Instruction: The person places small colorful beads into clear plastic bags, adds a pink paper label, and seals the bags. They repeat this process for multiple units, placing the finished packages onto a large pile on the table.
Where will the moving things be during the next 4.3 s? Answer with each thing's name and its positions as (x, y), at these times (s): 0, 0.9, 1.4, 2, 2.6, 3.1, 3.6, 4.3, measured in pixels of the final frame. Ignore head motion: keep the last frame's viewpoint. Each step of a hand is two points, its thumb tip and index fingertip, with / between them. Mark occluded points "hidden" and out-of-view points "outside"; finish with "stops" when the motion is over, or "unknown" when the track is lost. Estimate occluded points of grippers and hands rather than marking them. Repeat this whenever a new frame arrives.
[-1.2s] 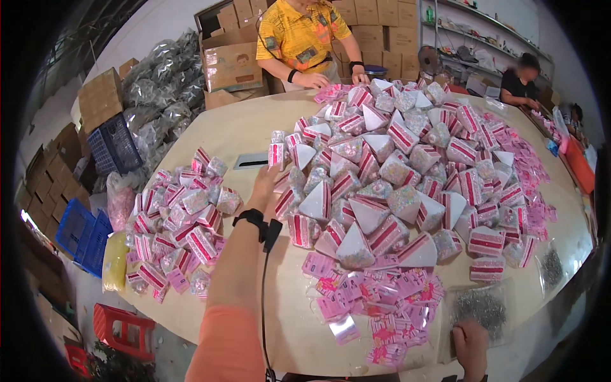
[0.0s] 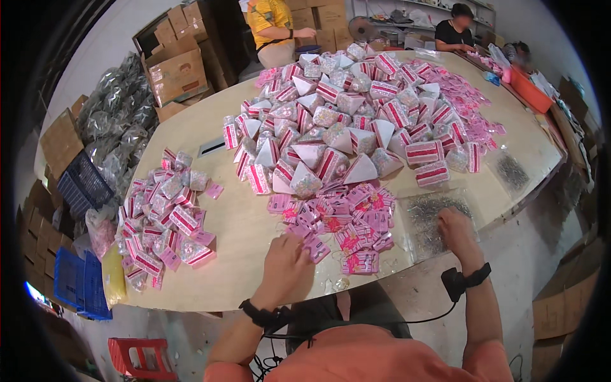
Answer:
pink paper label: (316, 249) (296, 239) (322, 260) (329, 259) (323, 266) (322, 260) (318, 257) (313, 274)
left hand: (307, 252)/(302, 242) (285, 227)/(286, 234) (303, 247)/(304, 250) (308, 255)/(313, 256) (312, 263)/(316, 258) (307, 259)/(312, 255) (316, 287)/(314, 276) (303, 265)/(304, 266)
right hand: (443, 223)/(442, 220) (443, 220)/(442, 219) (379, 243)/(377, 236) (341, 250)/(339, 245) (333, 254)/(333, 251) (334, 256)/(333, 253) (347, 261)/(345, 257) (346, 256)/(345, 251)

